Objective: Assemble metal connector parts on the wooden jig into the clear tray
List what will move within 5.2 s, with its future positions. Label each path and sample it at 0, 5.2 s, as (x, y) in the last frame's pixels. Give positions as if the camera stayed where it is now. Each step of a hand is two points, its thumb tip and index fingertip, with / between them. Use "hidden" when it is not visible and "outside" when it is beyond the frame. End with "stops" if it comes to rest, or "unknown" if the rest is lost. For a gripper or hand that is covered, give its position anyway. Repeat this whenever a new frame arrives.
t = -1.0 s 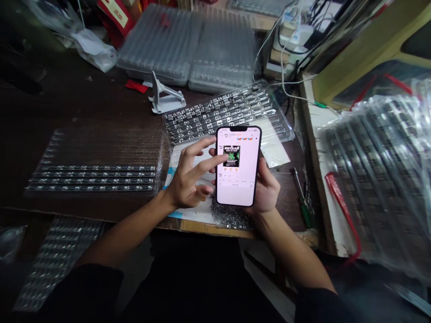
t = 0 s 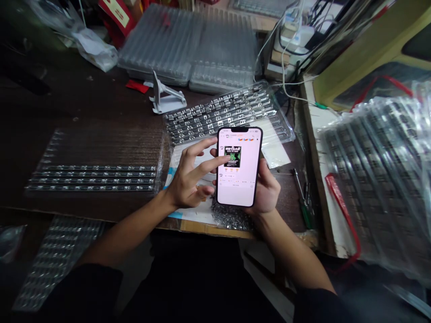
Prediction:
right hand: (258, 153)/(230, 143) (236, 180)/(215, 155)

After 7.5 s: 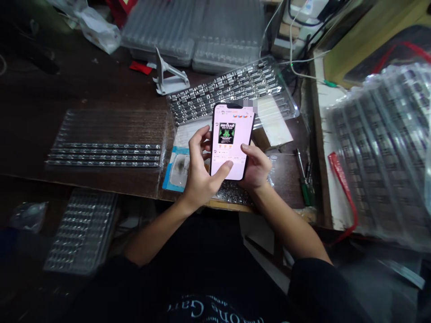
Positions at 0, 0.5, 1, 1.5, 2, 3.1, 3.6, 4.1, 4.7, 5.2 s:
black smartphone: (232, 143) (233, 141) (234, 143) (234, 144) (240, 148) (261, 244) (252, 228) (213, 174) (196, 158) (198, 153)
left hand: (234, 162)/(211, 128) (234, 162)/(210, 127) (232, 162)/(208, 124) (231, 161)/(213, 126) (238, 167)/(214, 127) (276, 274)/(233, 201) (246, 250)/(243, 198) (205, 193)/(211, 160) (186, 173)/(191, 152) (190, 160)/(195, 144)
right hand: (239, 144)/(226, 128) (241, 143)/(229, 128) (245, 143)/(223, 129) (242, 142)/(221, 131) (257, 144)/(228, 132) (211, 169)/(193, 162) (211, 156)/(202, 155) (213, 161)/(213, 167) (220, 146)/(204, 149) (206, 157)/(203, 142)

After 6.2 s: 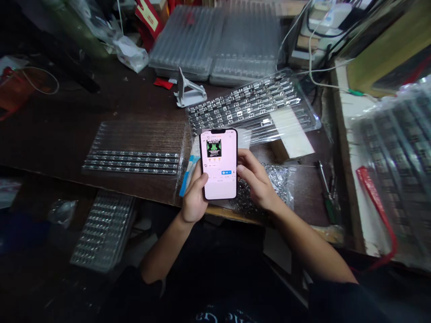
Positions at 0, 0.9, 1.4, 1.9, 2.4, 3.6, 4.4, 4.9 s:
black smartphone: (220, 164) (219, 163) (220, 163) (220, 163) (221, 163) (215, 169) stops
left hand: (207, 168)/(215, 155) (208, 168)/(215, 155) (208, 168)/(215, 156) (209, 169)/(213, 153) (206, 166)/(213, 152) (199, 162)/(219, 156) stops
right hand: (234, 164)/(226, 157) (230, 166)/(224, 154) (230, 167)/(225, 155) (230, 166)/(224, 157) (233, 163)/(227, 159) (231, 165)/(221, 158) (230, 168)/(221, 159) (226, 168)/(218, 159)

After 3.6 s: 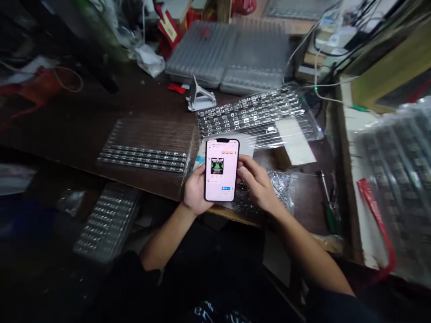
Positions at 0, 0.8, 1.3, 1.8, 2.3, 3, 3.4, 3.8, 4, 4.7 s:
left hand: (206, 163)/(225, 158) (206, 161)/(222, 154) (205, 163)/(223, 160) (205, 163)/(223, 160) (206, 164)/(223, 160) (222, 200)/(222, 159) (214, 186)/(212, 151) (210, 185)/(209, 148) (210, 183)/(209, 147) (211, 171)/(211, 148)
right hand: (237, 166)/(227, 160) (236, 169)/(227, 161) (231, 168)/(224, 160) (231, 168)/(223, 160) (230, 169)/(223, 161) (239, 160)/(228, 151) (225, 189)/(223, 149) (225, 197)/(224, 147) (224, 196)/(223, 148) (223, 183)/(222, 147)

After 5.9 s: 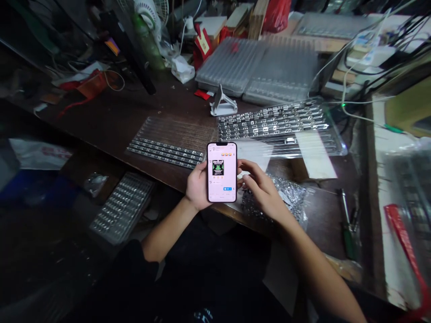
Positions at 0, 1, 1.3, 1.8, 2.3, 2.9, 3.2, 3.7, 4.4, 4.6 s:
black smartphone: (222, 172) (229, 172) (232, 173) (229, 174) (227, 175) (212, 182) (205, 180) (201, 196) (204, 191) (206, 189)
left hand: (210, 158)/(231, 154) (218, 162)/(236, 155) (221, 164)/(238, 156) (216, 167)/(233, 157) (213, 166)/(231, 158) (215, 201)/(214, 166) (208, 201)/(204, 166) (198, 197)/(198, 178) (210, 219)/(201, 172) (211, 215)/(201, 171)
right hand: (242, 173)/(236, 162) (226, 189)/(244, 151) (224, 191)/(247, 151) (241, 176)/(244, 152) (240, 176)/(242, 153) (236, 177)/(240, 152) (237, 174)/(241, 152) (240, 175)/(239, 156) (240, 175)/(237, 160) (239, 175)/(237, 161)

